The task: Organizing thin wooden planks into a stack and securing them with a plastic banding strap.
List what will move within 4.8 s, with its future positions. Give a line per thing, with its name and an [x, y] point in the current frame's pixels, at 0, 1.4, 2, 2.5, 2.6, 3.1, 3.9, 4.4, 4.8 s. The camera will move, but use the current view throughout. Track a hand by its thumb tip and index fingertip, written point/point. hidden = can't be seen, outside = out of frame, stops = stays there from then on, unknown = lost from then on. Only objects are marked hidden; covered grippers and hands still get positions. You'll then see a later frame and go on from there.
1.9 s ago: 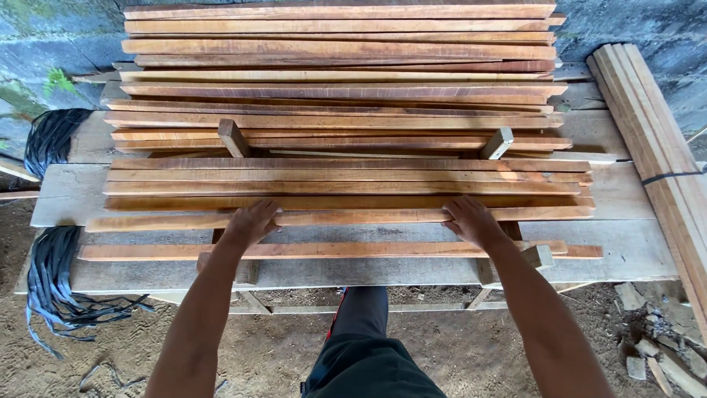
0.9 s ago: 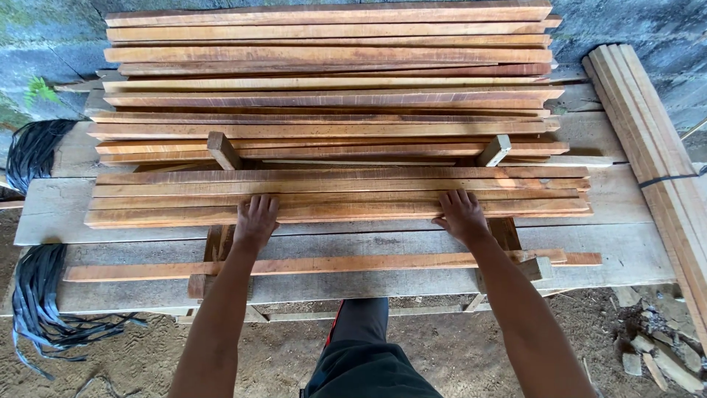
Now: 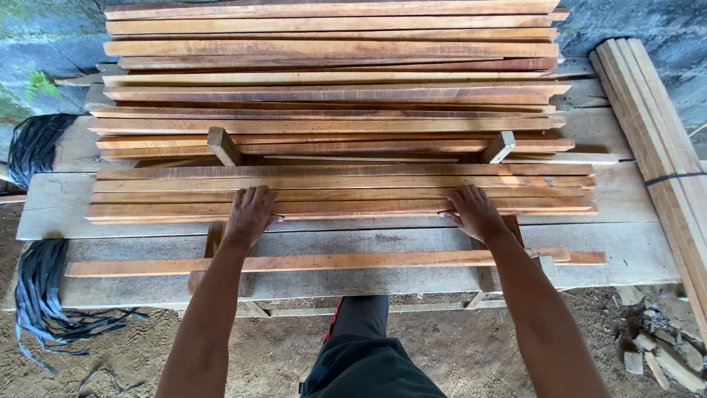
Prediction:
thin orange-brown wooden plank: [342, 207] [336, 213] [341, 213] [343, 233] [344, 237] [345, 243] [345, 239] [342, 242] [341, 244]
left hand: [273, 218]/[271, 197] [277, 222]/[285, 194] [284, 208]/[276, 214] [284, 228]/[276, 234] [284, 229]/[277, 237] [305, 251]/[282, 246] [259, 268]/[257, 237] [276, 270]/[260, 240] [274, 237]/[264, 242]
right hand: [445, 214]/[451, 199] [440, 223]/[435, 191] [430, 205]/[438, 208] [434, 225]/[443, 228] [436, 230]/[444, 234] [424, 249]/[439, 238] [468, 265]/[461, 231] [439, 258]/[456, 236] [440, 237]/[450, 239]

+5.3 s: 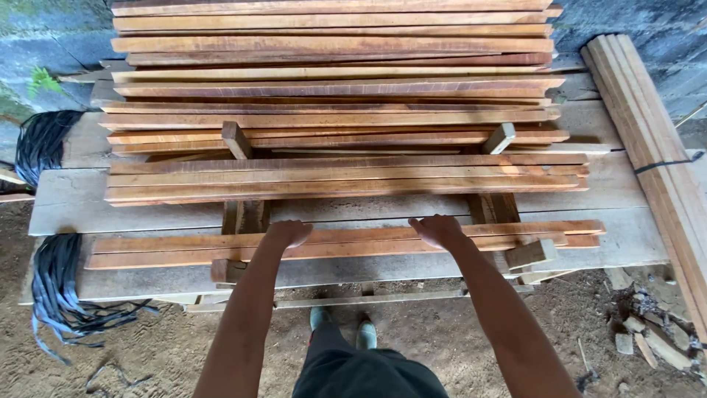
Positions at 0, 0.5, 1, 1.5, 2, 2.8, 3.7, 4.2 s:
thin tan wooden plank: [345, 187] [345, 187] [347, 196] [350, 199] [346, 204] [352, 203] [352, 220] [348, 225]
left hand: [311, 228]/[299, 234] [313, 231]/[313, 223] [301, 195]/[297, 212] [295, 196]/[287, 206] [289, 204]/[284, 214] [305, 203]/[297, 200] [302, 221]/[298, 221] [304, 225]/[300, 221]
right hand: [410, 220]/[426, 242] [404, 221]/[412, 222] [456, 184]/[447, 197] [454, 187]/[448, 195] [456, 191]/[462, 201] [437, 197]/[440, 190] [437, 214]/[441, 211] [439, 222]/[442, 213]

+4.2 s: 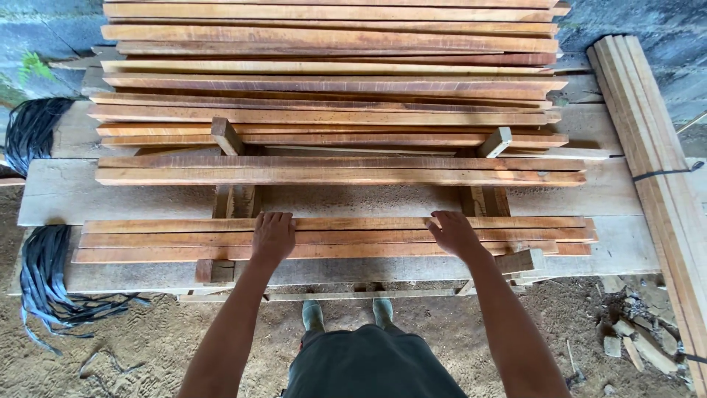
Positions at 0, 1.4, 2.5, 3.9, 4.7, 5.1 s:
left hand: [293, 222]/[290, 218] [284, 224]/[274, 217] [272, 217]/[268, 221] [271, 214]/[265, 222] [266, 173]/[270, 184] [269, 173]/[272, 183]
right hand: [429, 224]/[432, 215] [427, 225]/[433, 216] [432, 218]/[436, 216] [428, 210]/[439, 220] [446, 167]/[445, 179] [445, 168]/[444, 178]

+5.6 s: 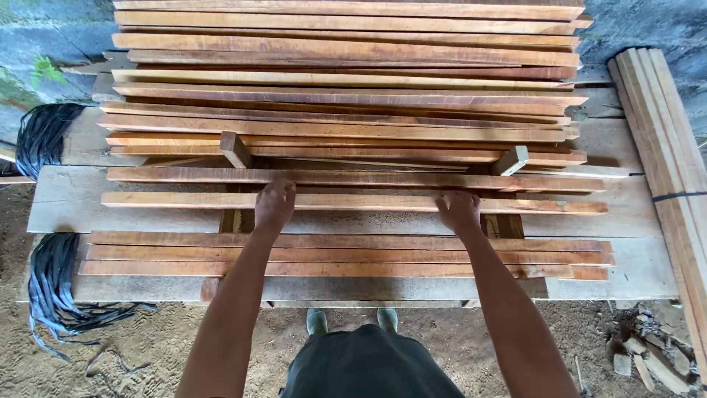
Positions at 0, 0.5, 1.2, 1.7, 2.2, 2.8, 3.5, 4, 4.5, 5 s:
thin pale yellowish wooden plank: [355, 202] [355, 206] [354, 230] [357, 235] [357, 233] [354, 233] [358, 234] [352, 235] [357, 219] [357, 219]
left hand: [292, 188]/[293, 187] [299, 197]/[292, 200] [298, 228]/[292, 223] [302, 233]/[289, 222] [298, 234]/[292, 220] [289, 227]/[279, 224] [336, 233]/[323, 227] [278, 223]/[270, 226] [273, 213]/[269, 220] [312, 187]/[299, 170]
right hand: [434, 197]/[440, 197] [434, 201]/[442, 201] [437, 232]/[442, 224] [435, 239]/[444, 224] [438, 238]/[442, 226] [443, 232]/[452, 224] [398, 229]/[402, 228] [441, 230]/[450, 226] [441, 217]/[451, 220] [421, 184]/[428, 171]

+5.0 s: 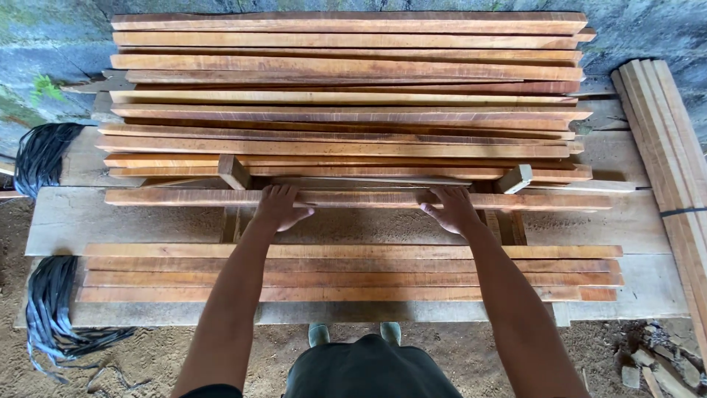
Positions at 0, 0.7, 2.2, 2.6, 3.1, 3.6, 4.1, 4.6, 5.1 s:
thin reddish-brown plank with saw marks: [357, 199] [355, 201] [356, 226] [357, 219] [359, 224] [361, 225] [360, 231] [357, 226] [356, 225]
left hand: [309, 209]/[297, 190] [307, 194]/[293, 200] [304, 228]/[290, 217] [308, 226]/[294, 204] [302, 222]/[293, 215] [306, 226]/[296, 216] [370, 236]/[360, 230] [310, 220]/[297, 225] [310, 219]/[303, 225]
right hand: [423, 205]/[430, 191] [429, 197]/[436, 200] [438, 232]/[442, 218] [437, 229]/[450, 216] [441, 230]/[445, 217] [443, 232]/[446, 220] [380, 233]/[388, 228] [427, 226]/[444, 225] [424, 225]/[440, 231]

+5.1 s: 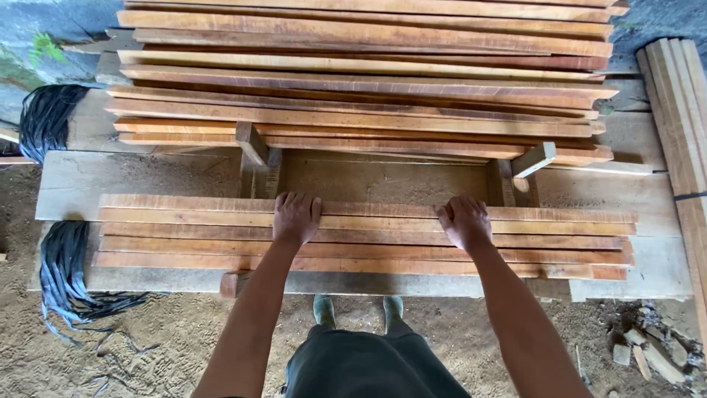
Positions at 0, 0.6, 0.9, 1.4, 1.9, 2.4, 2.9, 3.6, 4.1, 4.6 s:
left hand: [320, 201]/[312, 207] [318, 216]/[312, 201] [320, 219]/[314, 203] [324, 216]/[321, 201] [324, 235]/[316, 207] [257, 225]/[262, 199] [195, 233]/[187, 201] [88, 198]/[104, 181] [89, 204]/[104, 187] [132, 227]/[134, 221]
right hand: [436, 210]/[452, 217] [438, 221]/[454, 202] [435, 223]/[453, 204] [435, 223]/[447, 208] [428, 225]/[448, 200] [332, 232]/[355, 203] [242, 230]/[264, 197] [244, 224]/[265, 193] [243, 222]/[259, 194] [250, 222]/[260, 215]

